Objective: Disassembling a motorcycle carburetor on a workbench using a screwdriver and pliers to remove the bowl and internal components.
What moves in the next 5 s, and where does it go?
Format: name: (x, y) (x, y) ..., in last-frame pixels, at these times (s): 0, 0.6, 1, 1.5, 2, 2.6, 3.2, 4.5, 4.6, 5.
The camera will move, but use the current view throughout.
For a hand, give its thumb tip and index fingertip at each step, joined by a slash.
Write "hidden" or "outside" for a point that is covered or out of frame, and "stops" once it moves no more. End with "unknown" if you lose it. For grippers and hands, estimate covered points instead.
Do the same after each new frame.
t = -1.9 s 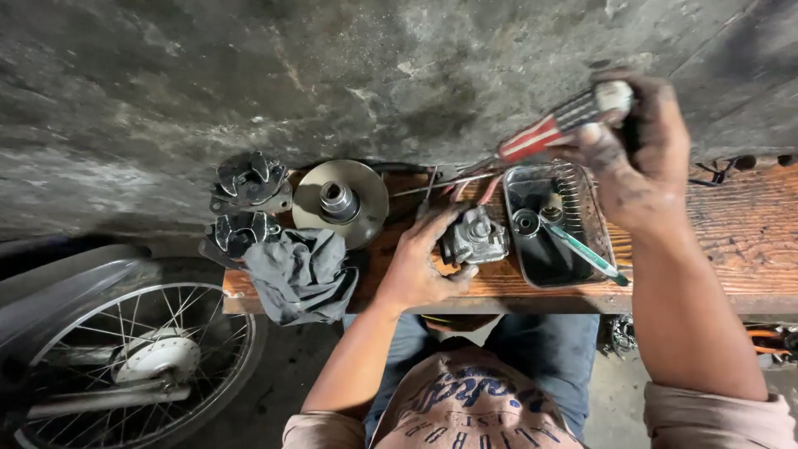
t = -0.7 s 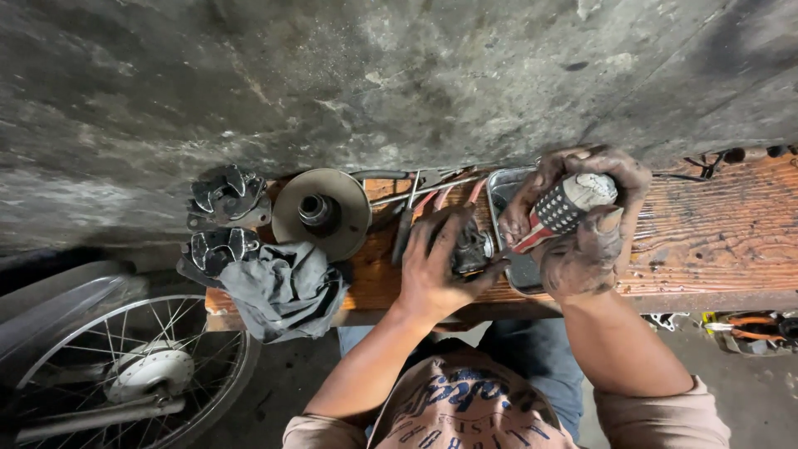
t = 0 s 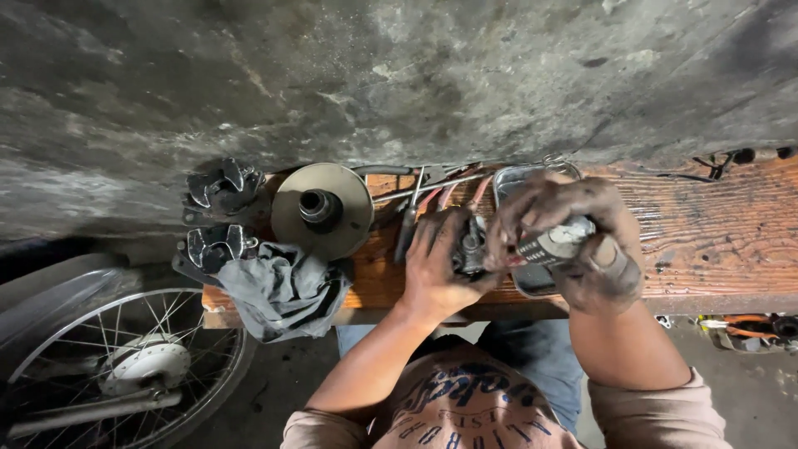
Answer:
screwdriver with stars-and-stripes handle: (544, 246) (550, 233) (533, 249) (532, 242) (543, 216) (559, 219) (550, 237) (541, 244) (540, 236) (543, 235)
left hand: (504, 269)/(461, 212) (498, 262)/(464, 215) (506, 269)/(457, 215) (502, 269)/(457, 215) (503, 259)/(454, 215) (504, 259)/(457, 215) (501, 250)/(467, 218) (506, 267)/(455, 214) stops
right hand: (589, 251)/(532, 235) (592, 226)/(545, 217) (576, 257)/(551, 224) (573, 248)/(544, 218) (589, 233)/(557, 207) (607, 228)/(565, 208) (602, 247)/(547, 229) (552, 263)/(534, 209) (538, 272)/(541, 190) (538, 275)/(540, 194)

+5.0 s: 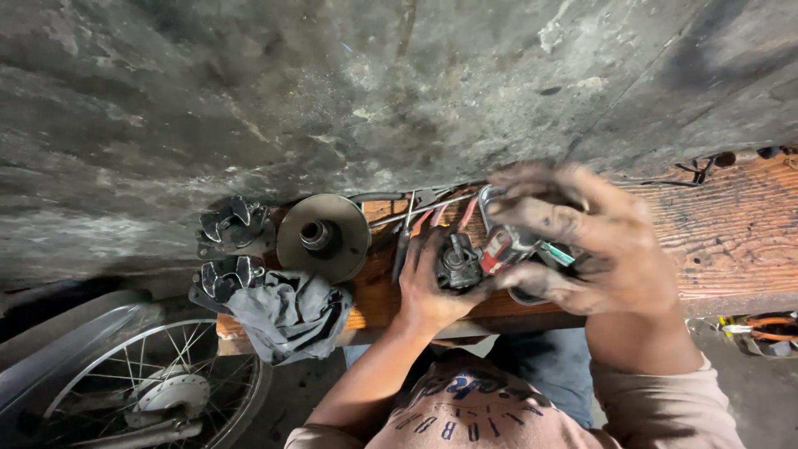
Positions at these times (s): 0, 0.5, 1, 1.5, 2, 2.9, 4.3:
right hand: (503, 283)/(497, 211) (491, 282)/(491, 208) (491, 280)/(499, 204) (501, 259)/(501, 193) (529, 252)/(512, 204) (512, 287)/(503, 207) (531, 261)/(516, 199)

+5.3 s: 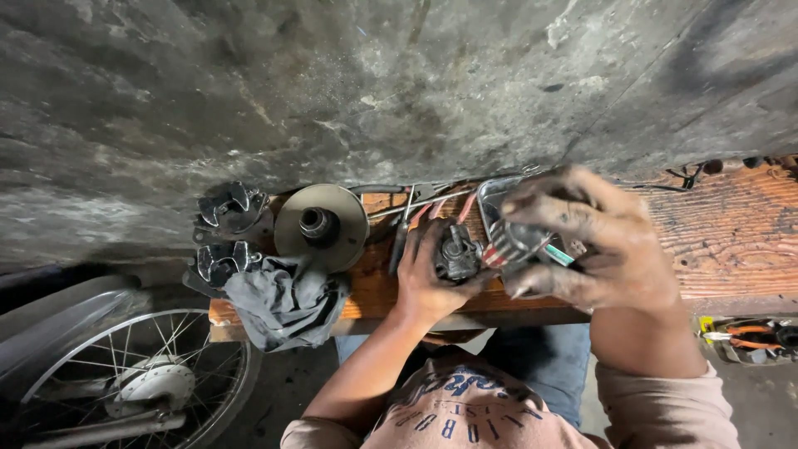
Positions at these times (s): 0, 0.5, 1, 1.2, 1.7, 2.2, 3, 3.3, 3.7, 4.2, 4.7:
screwdriver with stars-and-stripes handle: (510, 243) (514, 242) (508, 248) (534, 222) (505, 260) stops
left hand: (490, 268)/(444, 223) (485, 271)/(439, 224) (486, 272)/(439, 224) (485, 271)/(435, 225) (478, 265)/(452, 220) (478, 268)/(450, 222) (480, 264)/(450, 218) (480, 267)/(451, 216) (478, 265)/(449, 213) stops
right hand: (518, 291)/(513, 213) (524, 275)/(521, 198) (540, 259)/(510, 220) (571, 226)/(568, 189) (503, 276)/(494, 255) (490, 272)/(484, 258) (489, 273)/(484, 255) (491, 270)/(486, 254) (509, 276)/(484, 250) (492, 275)/(489, 253) (488, 276)/(487, 253)

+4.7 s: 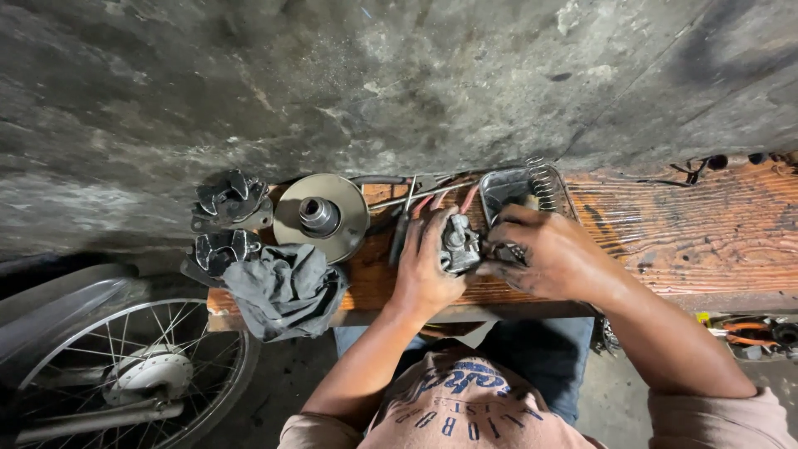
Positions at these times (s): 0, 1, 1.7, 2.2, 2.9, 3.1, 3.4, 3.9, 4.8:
screwdriver with stars-and-stripes handle: (509, 253) (512, 252) (512, 252) (512, 253) (512, 254) (509, 254) (514, 255) (522, 219) hidden
grey metal carburetor: (459, 244) (459, 244) (459, 245) (459, 245) (460, 246) (459, 245) (459, 246) (458, 247) (436, 262)
left hand: (476, 255)/(453, 210) (479, 258)/(453, 208) (478, 257)/(453, 207) (482, 258)/(453, 208) (487, 265)/(454, 209) (485, 258)/(454, 206) (485, 264)/(451, 209) (477, 264)/(451, 215) (463, 278)/(429, 226)
right hand: (490, 269)/(489, 247) (490, 264)/(489, 249) (490, 264)/(485, 247) (493, 264)/(486, 250) (495, 271)/(489, 244) (491, 266)/(486, 248) (489, 263)/(487, 249) (500, 227)/(502, 211) (487, 214)/(479, 214)

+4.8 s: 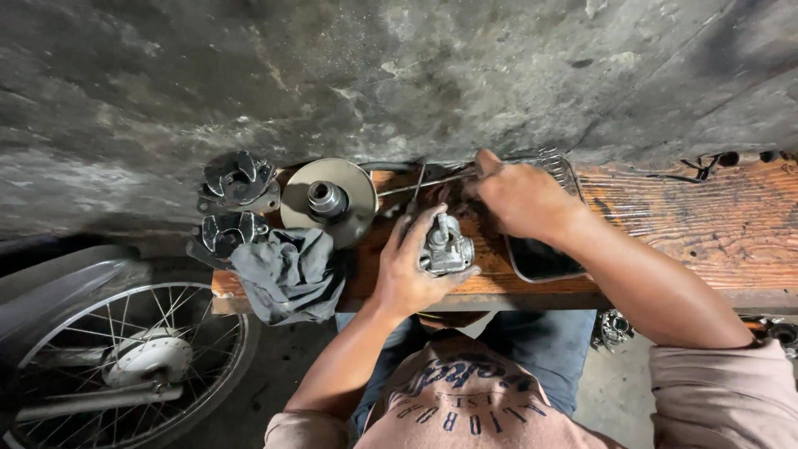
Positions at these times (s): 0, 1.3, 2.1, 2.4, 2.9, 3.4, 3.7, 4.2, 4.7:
screwdriver with stars-and-stripes handle: hidden (598, 205) (568, 202) (534, 205) (530, 202) (533, 207) (540, 201) (537, 196) (520, 202)
grey metal carburetor: (446, 247) (456, 242) (472, 234) (469, 230) (466, 231) (465, 233) (464, 232) (469, 236) (466, 229)
left hand: (473, 263)/(441, 209) (437, 265)/(484, 237) (488, 268)/(482, 204) (491, 261)/(473, 200) (489, 260)/(473, 200) (491, 260)/(474, 199) (491, 258)/(472, 202) (493, 263)/(474, 201) (482, 251)/(469, 208)
right hand: (497, 201)/(489, 201) (558, 155)/(561, 143) (621, 175)/(583, 158) (575, 181)/(529, 175) (576, 185)/(519, 180) (558, 190)/(514, 204) (573, 193)/(514, 215) (570, 166)/(527, 189) (588, 194)/(518, 218)

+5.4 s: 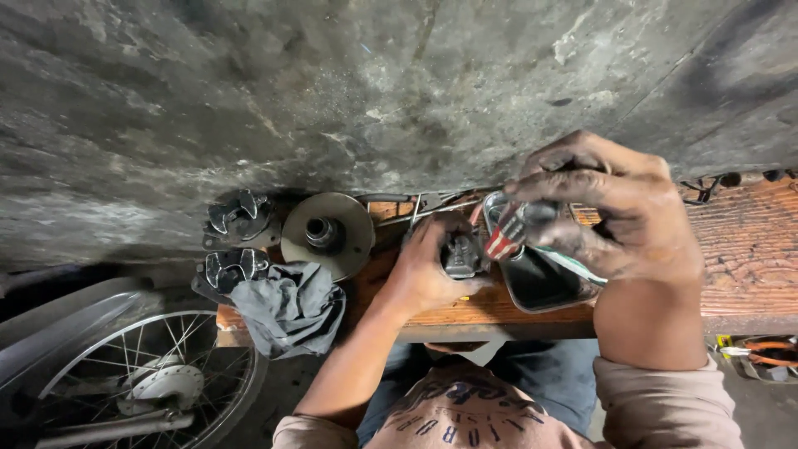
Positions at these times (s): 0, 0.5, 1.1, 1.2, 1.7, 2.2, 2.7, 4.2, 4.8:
screwdriver with stars-and-stripes handle: (509, 231) (513, 183) (506, 167) (504, 167) (510, 173) (503, 176) (509, 176) (497, 168) (498, 174)
grey metal carburetor: (463, 254) (462, 241) stops
left hand: (488, 288)/(456, 230) (486, 273)/(461, 218) (489, 268)/(457, 215) stops
right hand: (538, 242)/(518, 196) (523, 183)/(524, 120) (514, 169)/(506, 100) (516, 163)/(513, 97) (520, 161)/(515, 111) (514, 169)/(506, 119) (509, 187)/(513, 117) (514, 160)/(509, 102) (499, 187)/(505, 116)

